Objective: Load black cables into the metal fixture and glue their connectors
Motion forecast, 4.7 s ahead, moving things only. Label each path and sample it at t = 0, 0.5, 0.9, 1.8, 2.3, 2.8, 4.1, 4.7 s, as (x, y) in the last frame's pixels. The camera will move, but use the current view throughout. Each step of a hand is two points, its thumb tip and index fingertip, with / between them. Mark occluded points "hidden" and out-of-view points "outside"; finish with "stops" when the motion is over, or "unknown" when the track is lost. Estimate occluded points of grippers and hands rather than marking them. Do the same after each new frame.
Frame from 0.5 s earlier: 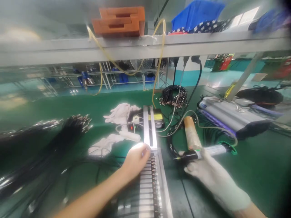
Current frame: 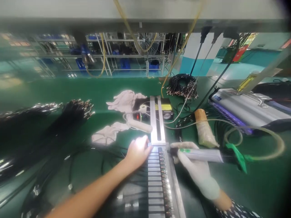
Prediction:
glue dispensing syringe with green clip and air hose: (207, 156) (195, 165) (191, 162) (192, 162) (191, 160) (194, 165) stops
right hand: (176, 153)/(179, 149) (178, 159)/(175, 154) (177, 159)/(174, 152) (178, 160)/(175, 153) (176, 158)/(174, 150) (180, 163)/(177, 156) stops

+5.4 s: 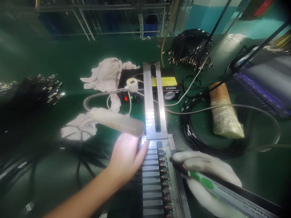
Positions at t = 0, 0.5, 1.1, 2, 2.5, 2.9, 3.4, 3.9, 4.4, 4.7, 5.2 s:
glue dispensing syringe with green clip and air hose: (222, 190) (231, 197) (225, 198) (227, 202) (228, 200) (236, 205) (231, 215) (234, 217) (234, 216) (231, 209) outside
right hand: (189, 177)/(186, 169) (196, 178)/(193, 176) (191, 183)/(187, 176) (191, 186)/(189, 179) (191, 182)/(188, 177) (196, 187)/(195, 182) (193, 191)/(190, 187) (196, 194)/(192, 191) (196, 195)/(192, 190) (193, 195)/(190, 185) (200, 203)/(196, 199)

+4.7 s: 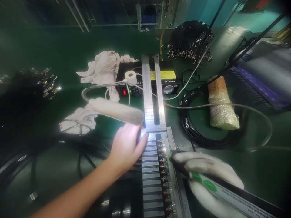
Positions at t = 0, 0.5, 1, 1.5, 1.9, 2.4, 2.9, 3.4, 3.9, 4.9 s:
glue dispensing syringe with green clip and air hose: (224, 190) (224, 204) (222, 201) (223, 202) (224, 202) (224, 199) (227, 201) outside (227, 209) (231, 210)
right hand: (190, 180)/(187, 171) (195, 186)/(192, 183) (194, 185)/(191, 181) (196, 186)/(192, 182) (196, 184)/(192, 181) (193, 183)/(191, 179) (193, 190)/(191, 180) (206, 194)/(206, 192) (196, 191)/(192, 186) (197, 190)/(193, 185)

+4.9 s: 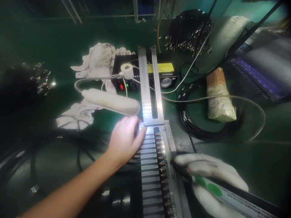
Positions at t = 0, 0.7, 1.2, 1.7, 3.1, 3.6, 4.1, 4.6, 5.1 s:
glue dispensing syringe with green clip and air hose: (224, 194) (226, 206) (226, 205) (227, 207) (228, 217) (228, 217) outside outside outside
right hand: (193, 178)/(189, 173) (197, 189)/(195, 187) (196, 188)/(193, 186) (197, 187)/(194, 186) (197, 196)/(193, 194) (197, 198)/(195, 196) (200, 202)/(197, 198) (203, 202)/(199, 202) (200, 206)/(199, 206)

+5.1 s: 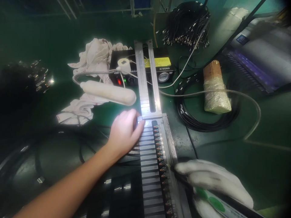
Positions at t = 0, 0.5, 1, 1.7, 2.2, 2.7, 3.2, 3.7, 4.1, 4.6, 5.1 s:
glue dispensing syringe with green clip and air hose: (221, 203) (220, 204) (221, 204) (221, 201) (225, 216) (222, 210) (222, 211) (224, 212) (223, 211) outside outside
right hand: (193, 187)/(192, 186) (195, 189)/(193, 190) (196, 189)/(194, 191) (193, 185)/(191, 182) (205, 199)/(199, 199) (196, 194)/(194, 194) (196, 194)/(192, 195) (200, 197)/(195, 196) (198, 199)/(196, 196) (209, 201)/(204, 205) (203, 212)/(198, 206)

